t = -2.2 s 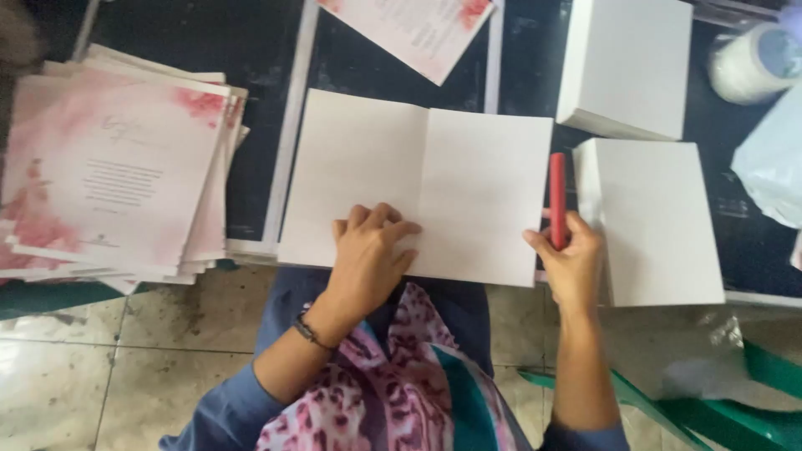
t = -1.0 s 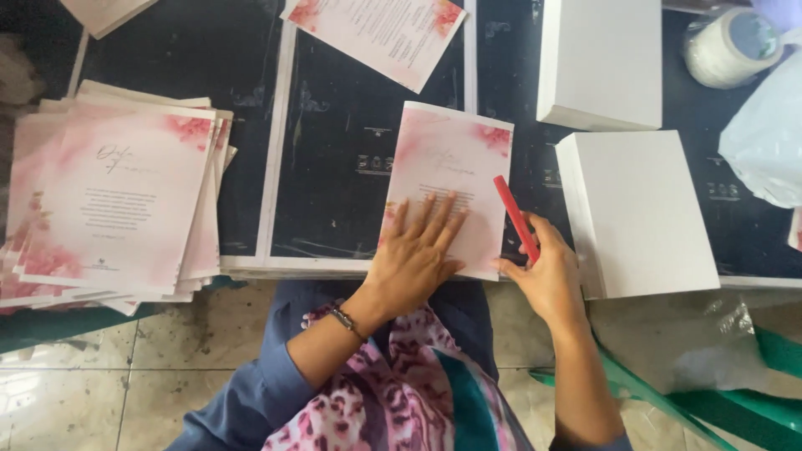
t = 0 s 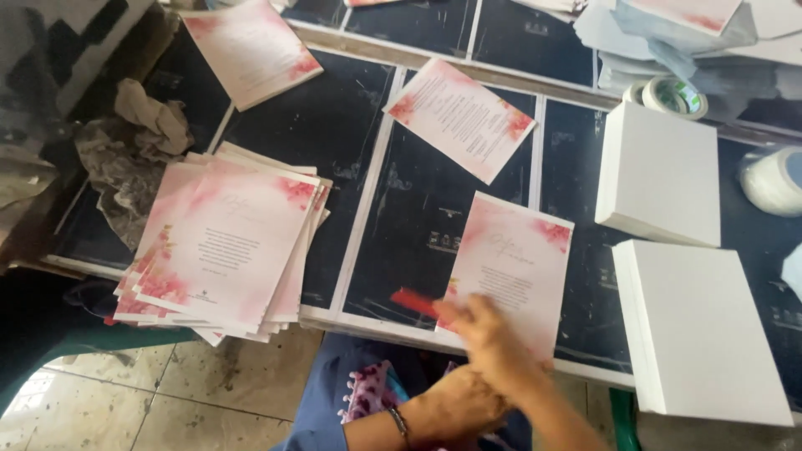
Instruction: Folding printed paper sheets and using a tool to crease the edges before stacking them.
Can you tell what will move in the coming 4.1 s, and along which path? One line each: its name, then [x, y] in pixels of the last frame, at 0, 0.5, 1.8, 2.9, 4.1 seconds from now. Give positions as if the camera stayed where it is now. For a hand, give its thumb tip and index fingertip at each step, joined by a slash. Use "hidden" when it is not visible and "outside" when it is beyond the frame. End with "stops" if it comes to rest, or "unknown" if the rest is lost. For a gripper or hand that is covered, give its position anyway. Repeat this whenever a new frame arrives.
red creasing tool: [454, 318] [497, 317] [486, 172] [582, 335] outside
pink floral invitation card: [508, 276] [510, 272] [261, 228] [253, 239] [253, 239]
pink floral invitation card: [460, 120] [460, 120] [464, 130] [458, 265] [456, 261]
left hand: [505, 408]/[536, 383] [443, 320]/[439, 286] [287, 270]/[285, 250] [333, 293]/[349, 285] [404, 324]/[401, 332]
right hand: [467, 327]/[435, 304] [522, 348]/[495, 311] [490, 182]/[495, 172] [576, 357]/[583, 365] [743, 335]/outside

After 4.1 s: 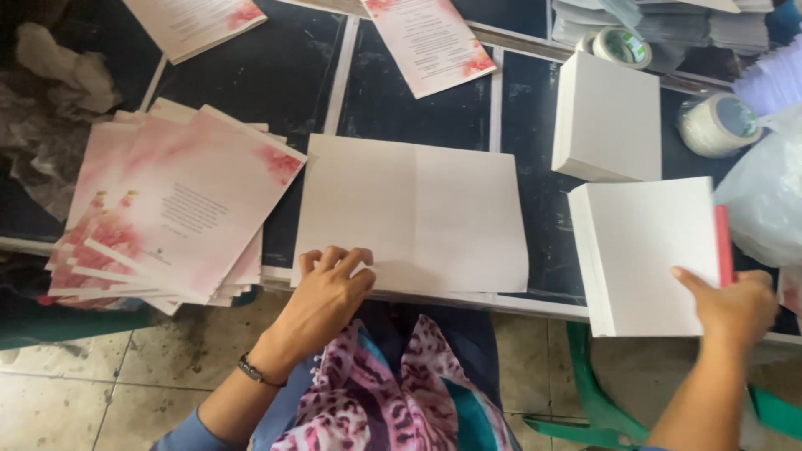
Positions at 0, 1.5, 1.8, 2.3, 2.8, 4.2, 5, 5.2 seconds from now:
red creasing tool: [724, 257] [541, 259] [538, 258] [523, 242] [549, 249] [462, 159] [442, 274] [508, 227]
pink floral invitation card: [414, 215] [395, 225] [396, 225] [399, 228] [422, 245] [449, 236] stops
white insert board: [652, 257] [464, 230] [461, 230] [455, 235] [479, 252] hidden hidden hidden
left hand: [365, 283]/[363, 291] [396, 282]/[396, 269] [394, 280]/[394, 273] [393, 288]/[399, 269] [358, 349]/[363, 306] [464, 347]/[492, 319] [389, 278]/[381, 242] [418, 291]/[398, 251]
right hand: [676, 270]/[741, 280] [507, 256]/[521, 247] [505, 257]/[519, 247] [494, 263]/[511, 251] [522, 274]/[538, 255] [474, 170]/[468, 164] [462, 285]/[437, 254] [515, 249]/[512, 224]

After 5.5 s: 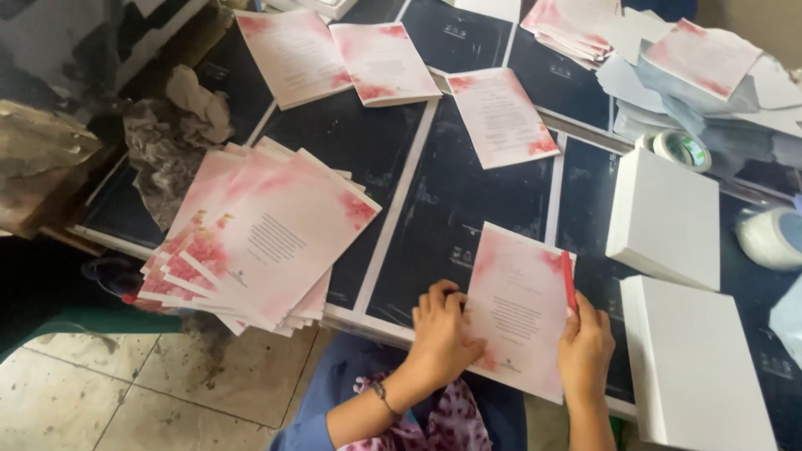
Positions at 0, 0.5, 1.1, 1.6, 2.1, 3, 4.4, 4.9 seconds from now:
red creasing tool: [571, 298] [549, 202] [490, 136] [482, 135] [501, 160] [593, 380] outside [644, 375]
pink floral invitation card: [516, 311] [393, 252] [290, 231] stops
pink floral invitation card: [503, 116] [503, 116] [498, 112] [499, 111] [504, 148] [484, 294] [492, 299] [487, 291]
white insert board: hidden hidden hidden hidden hidden hidden [703, 360] [567, 316]
left hand: [481, 344]/[462, 301] [331, 276]/[333, 250] [327, 281]/[334, 262] [387, 297]/[388, 282] [410, 303]/[411, 281] [370, 321]/[380, 299] [486, 357]/[484, 332] [501, 352]/[498, 325]
right hand: [575, 312]/[581, 291] [533, 215]/[543, 215] [478, 154]/[494, 140] [470, 159]/[491, 147] [503, 181]/[513, 185] [585, 397]/[590, 408] [751, 402]/outside [606, 366]/[631, 350]

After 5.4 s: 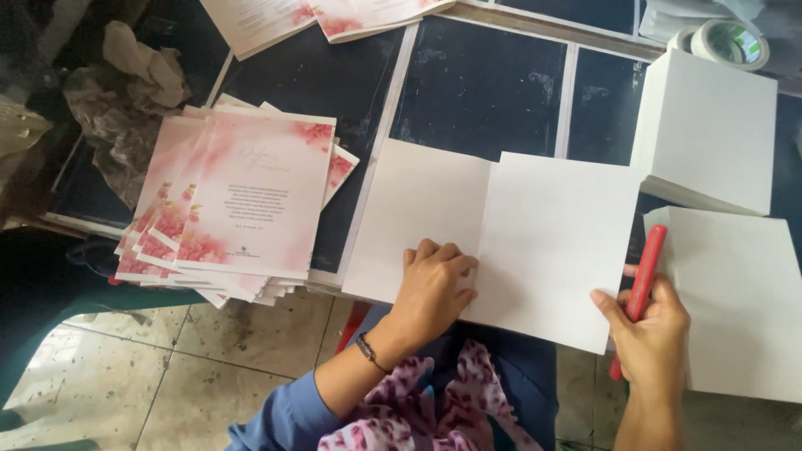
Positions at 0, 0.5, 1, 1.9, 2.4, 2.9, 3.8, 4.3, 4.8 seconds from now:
red creasing tool: [639, 298] [628, 295] [610, 273] [624, 282] [538, 278] [596, 274] [588, 309] [482, 302] [497, 279]
pink floral invitation card: [476, 238] [476, 239] [472, 242] [484, 255] [485, 239] [480, 241] [521, 252] stops
white insert board: [551, 251] [545, 250] [535, 256] [542, 267] [546, 248] [539, 254] hidden hidden hidden
left hand: [470, 294]/[473, 269] [467, 294]/[470, 273] [465, 302]/[474, 277] [398, 313]/[408, 304] [404, 248]/[409, 233] [422, 245]/[422, 215] [523, 340]/[548, 280] [519, 374]/[541, 365] [523, 376]/[539, 363]
right hand: [598, 291]/[623, 269] [591, 290]/[613, 268] [574, 294]/[599, 276] [586, 305]/[610, 276] [514, 281]/[527, 248] [573, 280]/[583, 274] [556, 333]/[577, 298] [489, 296]/[456, 274] [498, 255]/[501, 278]

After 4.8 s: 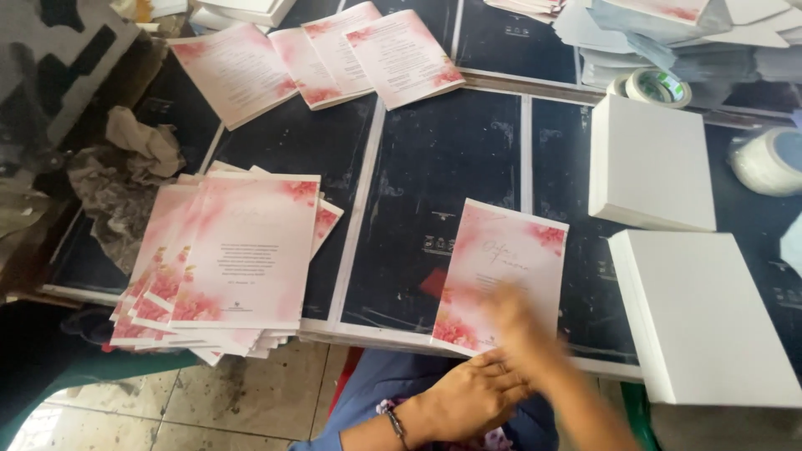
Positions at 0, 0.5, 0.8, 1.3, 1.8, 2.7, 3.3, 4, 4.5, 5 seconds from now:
red creasing tool: [482, 307] [559, 244] [576, 266] [592, 281] [595, 276] [596, 277] [545, 303] [616, 322] outside [749, 408]
pink floral invitation card: [501, 278] [503, 277] [510, 281] [405, 199] [247, 242] stops
pink floral invitation card: [233, 74] [233, 74] [233, 74] [233, 74] [233, 74] [200, 56] [440, 287] [465, 278] [470, 278] [462, 278]
white insert board: hidden hidden hidden hidden hidden hidden hidden hidden [709, 319] [679, 271]
left hand: [515, 400]/[529, 386] [493, 314]/[474, 245] [527, 333]/[527, 282] [335, 246]/[337, 265] [229, 248]/[240, 209] [152, 59]/[160, 54] [462, 305]/[492, 301] [343, 322]/[367, 308] [347, 304]/[357, 292] [439, 313]/[443, 294]
right hand: [480, 284]/[486, 306] [566, 270]/[559, 253] [589, 293]/[583, 266] [600, 296]/[622, 280] [603, 292]/[623, 282] [604, 291]/[610, 290] [534, 328]/[541, 325] [606, 343]/[621, 343] [745, 331]/[796, 344] [771, 345]/[754, 329]

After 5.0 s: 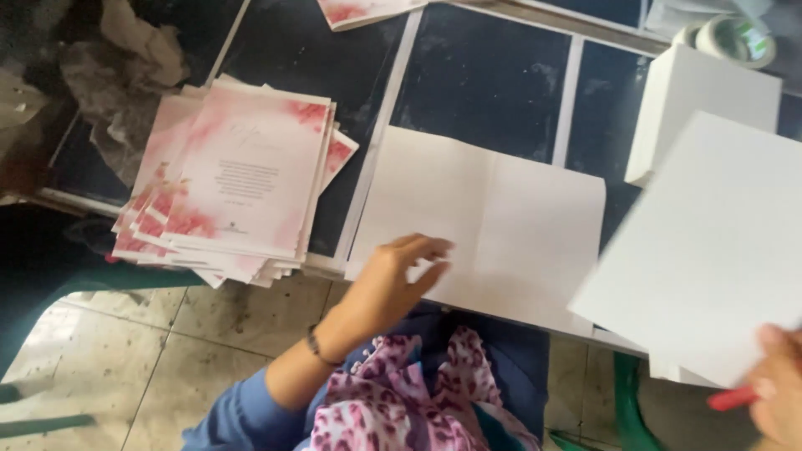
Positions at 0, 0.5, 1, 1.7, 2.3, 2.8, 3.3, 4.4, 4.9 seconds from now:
red creasing tool: [749, 395] [647, 292] [634, 290] [607, 261] [622, 269] [600, 270] [589, 295] [554, 205] [561, 244]
pink floral invitation card: [476, 232] [473, 224] [471, 222] [472, 225] [478, 241] [510, 227] [506, 223] [504, 232] [515, 238]
white insert board: [708, 251] [554, 237] [545, 237] [534, 239] [540, 255] hidden hidden hidden hidden
left hand: [446, 266]/[453, 247] [465, 284]/[469, 269] [462, 284]/[465, 272] [461, 289]/[468, 270] [403, 335]/[418, 323] [513, 304]/[522, 253] [508, 369]/[547, 311] [485, 361]/[505, 345] [460, 283]/[447, 236]
right hand: [790, 338]/[777, 319] [600, 281]/[621, 259] [592, 280]/[608, 264] [573, 278]/[594, 271] [585, 289]/[601, 273] [565, 283]/[568, 278] [581, 290]/[581, 275] [551, 228]/[552, 199] [571, 267]/[583, 236]

